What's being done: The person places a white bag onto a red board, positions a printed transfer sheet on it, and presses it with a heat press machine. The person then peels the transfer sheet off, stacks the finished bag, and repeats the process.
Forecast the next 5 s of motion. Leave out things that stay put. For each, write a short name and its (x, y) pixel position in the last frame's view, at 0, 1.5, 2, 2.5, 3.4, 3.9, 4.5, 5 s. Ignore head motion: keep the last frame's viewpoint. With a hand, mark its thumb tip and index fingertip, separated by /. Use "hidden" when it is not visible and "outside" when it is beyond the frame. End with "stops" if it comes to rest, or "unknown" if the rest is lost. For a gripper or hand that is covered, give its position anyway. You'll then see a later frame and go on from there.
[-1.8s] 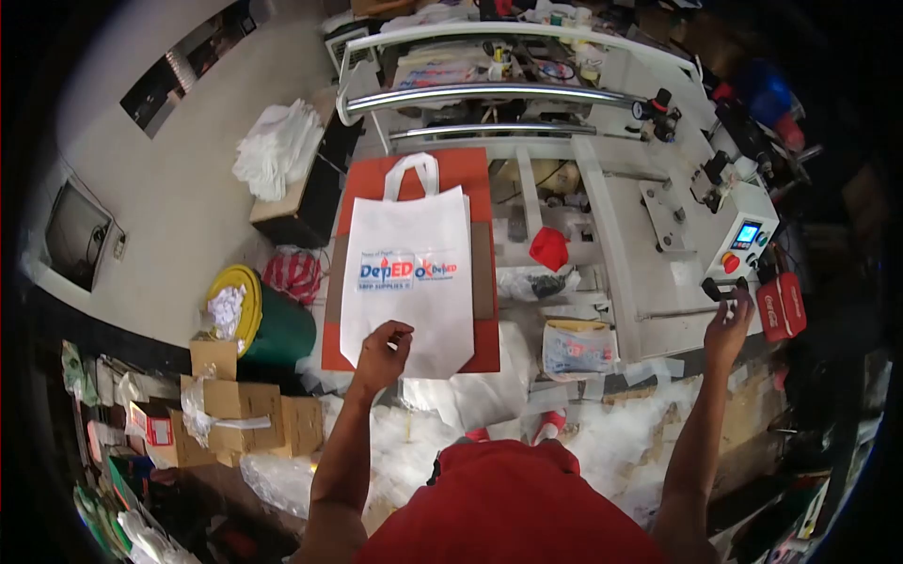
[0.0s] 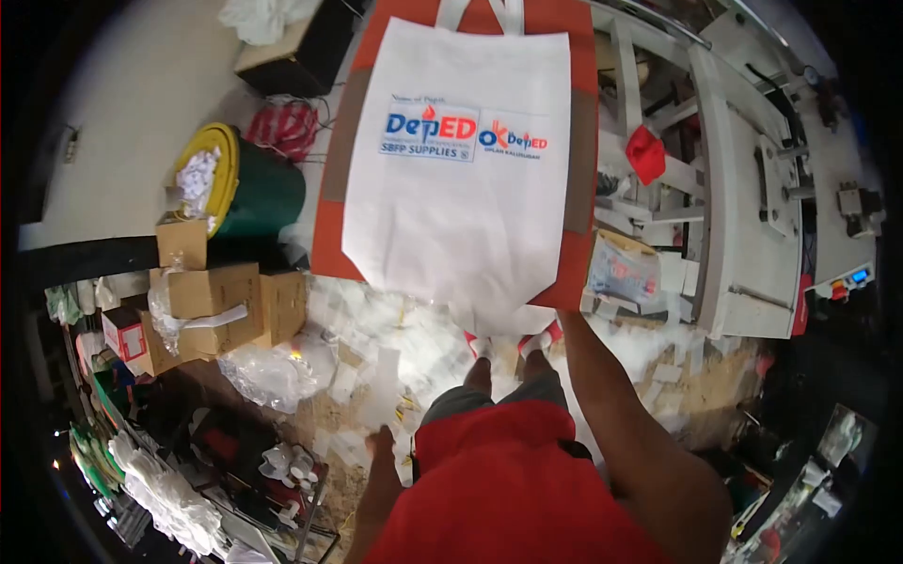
white tote bag: hidden (458, 55) (464, 144) stops
printed transfer sheet: hidden hidden hidden hidden (626, 269) (623, 272) (638, 351) (504, 251)
left hand: (378, 420)/(385, 432) (287, 148)/(265, 113) (357, 168)/(356, 137) (356, 178)/(349, 152) (377, 402)/(373, 396) (502, 393)/(499, 388) (625, 346)/(625, 312) (420, 318)/(423, 234)
right hand: (545, 275)/(542, 269) (611, 105)/(643, 88) (551, 183)/(552, 163) (553, 191)/(560, 170) (623, 281)/(628, 273) (599, 281)/(607, 258) (646, 345)/(643, 335) (583, 217)/(592, 200)

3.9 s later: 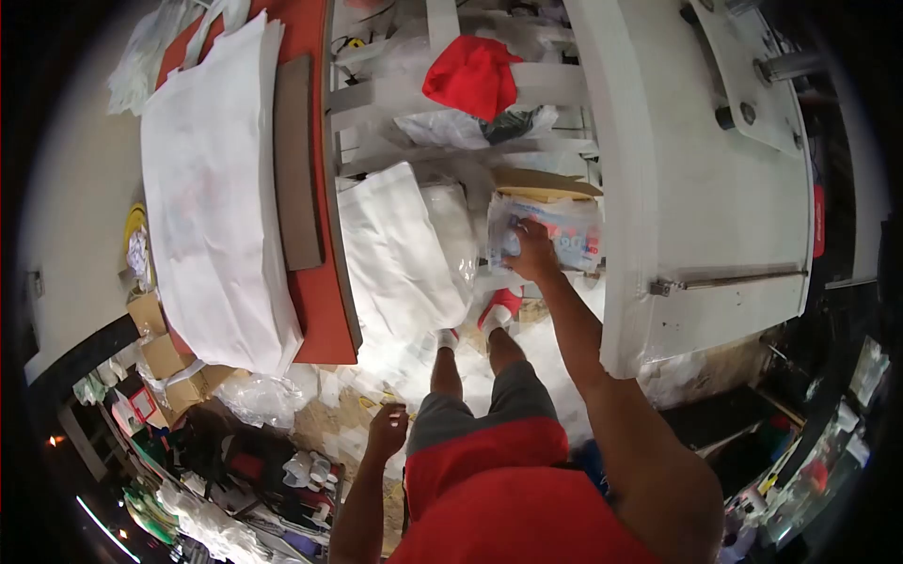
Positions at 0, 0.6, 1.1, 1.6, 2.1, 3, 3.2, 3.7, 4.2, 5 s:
heat press head: (734, 127) (734, 127) (734, 127) (734, 127) (734, 127) (734, 127) (734, 127) (734, 127) (798, 79) (326, 36)
printed transfer sheet: (543, 235) (432, 424) (127, 395) (169, 212) (166, 215) (168, 213) (169, 213) (134, 246) stops
left hand: (404, 411)/(402, 404) (397, 423)/(384, 378) (135, 434)/(112, 383) (141, 226)/(132, 211) (149, 265)/(137, 247) (150, 263)/(139, 245) (151, 262)/(140, 244) (118, 292)/(110, 279) (226, 389)/(227, 387) (288, 390)/(291, 391)
right hand: (510, 255)/(517, 222) (457, 410)/(452, 394) (112, 379)/(111, 359) (202, 204)/(214, 166) (209, 248)/(204, 214) (211, 246)/(208, 208) (211, 245)/(207, 208) (172, 286)/(148, 258) (833, 293)/(842, 285) (217, 487)/(263, 503)

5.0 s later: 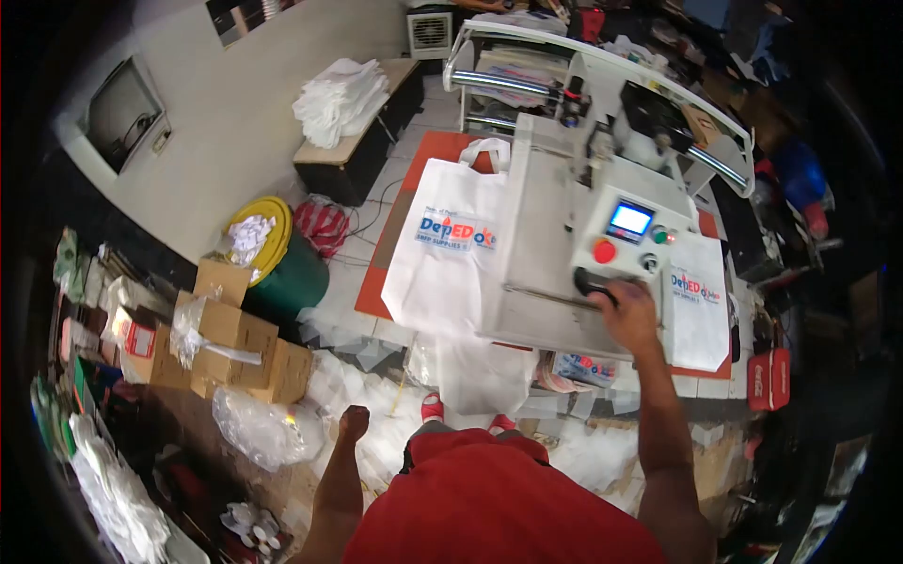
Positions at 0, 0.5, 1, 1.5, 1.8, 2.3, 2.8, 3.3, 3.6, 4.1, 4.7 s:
heat press head: (593, 226) (489, 218) (464, 204) stops
white tote bag: (480, 372) (480, 372) (480, 372) (480, 372) (480, 372) (480, 372) (480, 372) (480, 372) (489, 380) (627, 435) (800, 248)
left hand: (365, 410)/(363, 414) (422, 511)/(418, 509) (428, 528)/(426, 524) (488, 462)/(486, 461) (532, 454)/(530, 452) (519, 477)/(514, 476) (542, 449)/(538, 449) (514, 537)/(509, 538) (494, 552)/(492, 553) (551, 432)/(519, 409) (760, 244)/(771, 226)
right hand: (594, 291)/(611, 294) (514, 282)/(507, 259) (643, 409)/(644, 403) (727, 334)/(727, 332) (687, 296)/(690, 289) (725, 279)/(727, 278) (678, 415)/(681, 418) (516, 370)/(528, 365) (524, 372)/(527, 367) (654, 389)/(649, 354) (811, 278)/(812, 270)

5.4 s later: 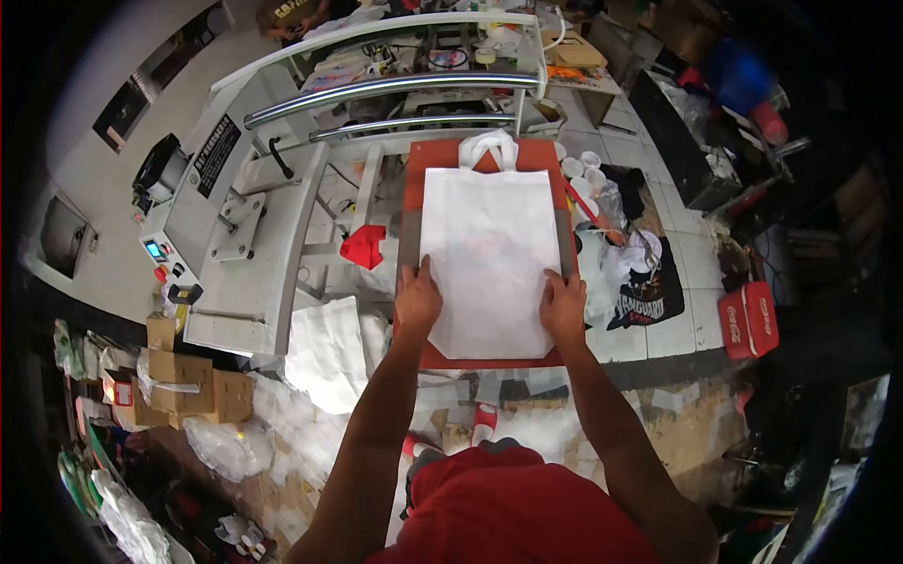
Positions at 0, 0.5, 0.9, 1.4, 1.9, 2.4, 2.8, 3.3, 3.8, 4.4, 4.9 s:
printed transfer sheet: (404, 350) (404, 350) (404, 350) (408, 350) (405, 343) (434, 418) (481, 255) (491, 244) (489, 244) (489, 245) (474, 252)
left hand: (429, 275)/(426, 255) (352, 420)/(351, 413) (373, 500)/(372, 496) (374, 475)/(373, 469) (380, 428)/(378, 420) (410, 413)/(411, 405) (444, 259)/(434, 251) (448, 270)/(444, 250) (445, 274)/(440, 253) (444, 271)/(437, 251) (344, 441)/(338, 432)
right hand: (550, 284)/(550, 269) (526, 370)/(531, 366) (419, 342)/(422, 329) (425, 341)/(428, 328) (433, 327)/(431, 324) (459, 411)/(453, 389) (574, 273)/(588, 256) (533, 272)/(535, 250) (533, 272)/(532, 249) (532, 271)/(532, 248) (346, 267)/(331, 260)

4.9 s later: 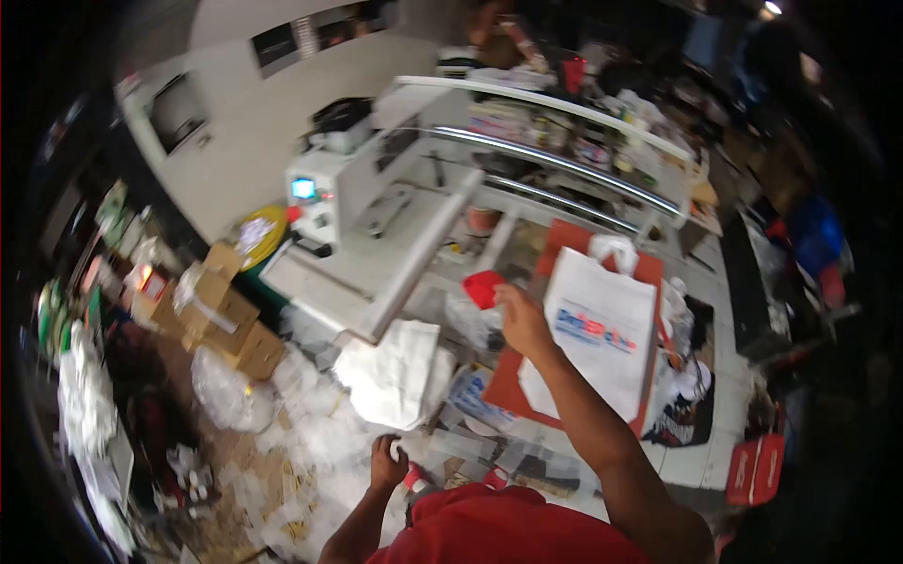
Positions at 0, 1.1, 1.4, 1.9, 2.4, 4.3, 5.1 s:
heat press head: (370, 219) (477, 264) (547, 297) (603, 297) (596, 294) (598, 301) (598, 301)
white tote bag: (388, 374) (388, 374) (388, 374) (388, 374) (388, 374) (387, 453) (325, 165)
left hand: (399, 446)/(397, 436) (305, 449)/(307, 450) (323, 432)/(326, 432) (351, 401)/(350, 403) (379, 263)/(377, 255) (344, 410)/(349, 396) (256, 164)/(262, 150)
right hand: (508, 301)/(500, 290) (411, 301)/(443, 303) (493, 331)/(513, 331) (581, 364)/(589, 356) (595, 365)/(601, 358) (425, 453)/(448, 438) (330, 150)/(336, 140)

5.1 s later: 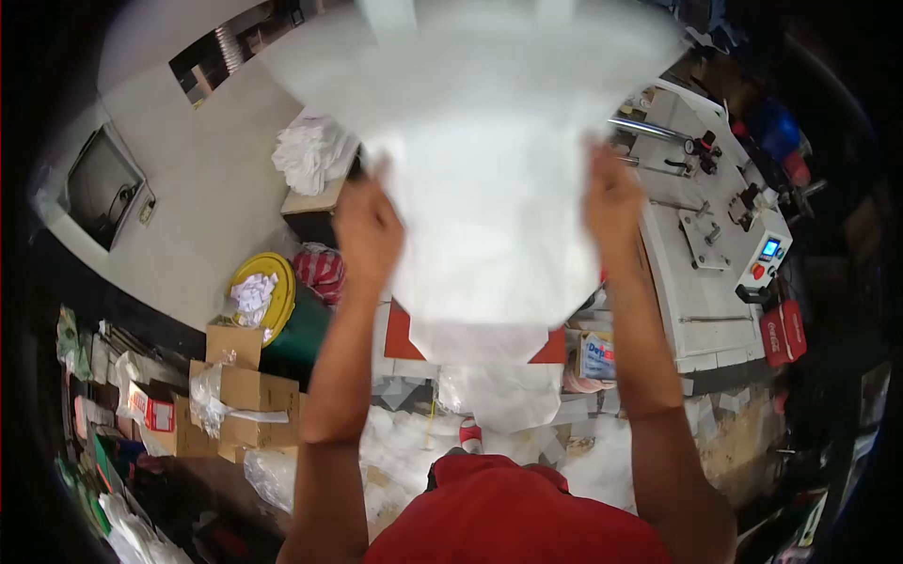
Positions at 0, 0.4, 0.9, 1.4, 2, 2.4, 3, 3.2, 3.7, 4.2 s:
white tote bag: (487, 169) (480, 278) stops
printed transfer sheet: (598, 355) (598, 355) (598, 355) (598, 355) (603, 359) (604, 351) (550, 311) (483, 267) stops
left hand: (375, 188)/(388, 159) (421, 285)/(422, 267) (416, 284)/(411, 263) (401, 472)/(397, 466) (496, 449)/(488, 445) (489, 455)/(485, 448) (508, 304)/(506, 283) (442, 266)/(434, 251) (433, 287)/(431, 270) (431, 287)/(430, 270)
right hand: (596, 154)/(594, 139) (532, 273)/(530, 263) (544, 266)/(544, 258) (600, 357)/(607, 345) (602, 360)/(610, 338) (616, 336)/(616, 334) (602, 304)/(611, 278) (561, 271)/(570, 255) (517, 288)/(521, 271) (516, 289)/(522, 272)

